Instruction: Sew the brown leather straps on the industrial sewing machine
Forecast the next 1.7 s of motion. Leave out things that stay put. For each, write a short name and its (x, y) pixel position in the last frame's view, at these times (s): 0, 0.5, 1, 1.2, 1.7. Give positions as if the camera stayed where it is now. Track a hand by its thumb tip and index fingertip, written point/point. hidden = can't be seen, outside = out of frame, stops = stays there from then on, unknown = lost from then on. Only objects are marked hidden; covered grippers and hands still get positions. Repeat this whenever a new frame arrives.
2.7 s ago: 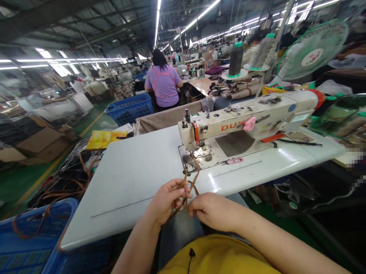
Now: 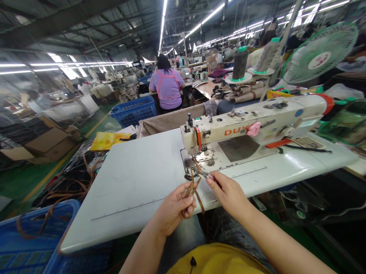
long brown leather strap: (193, 186) (195, 185) (191, 194) (190, 195) (201, 201)
pink thread snips: (205, 176) (233, 165) stops
left hand: (196, 196)/(197, 185) (202, 198)/(204, 185) (154, 175)/(152, 163) (175, 184)/(175, 183) (206, 225)/(205, 229)
right hand: (208, 177)/(210, 183) (210, 209)/(201, 205) (281, 211)/(283, 215) (258, 204)/(255, 208) (220, 216)/(202, 207)

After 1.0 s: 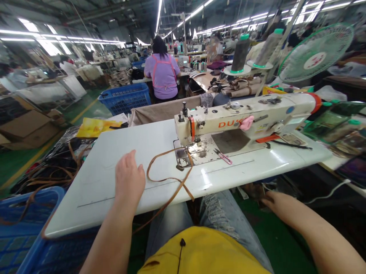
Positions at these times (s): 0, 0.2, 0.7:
long brown leather strap: (182, 183) (181, 184) (191, 190)
left hand: (145, 164)/(143, 152) (166, 174)/(167, 173) (194, 211)/(193, 214)
right hand: (263, 199)/(263, 203) (243, 193)/(240, 196) (208, 203)/(191, 195)

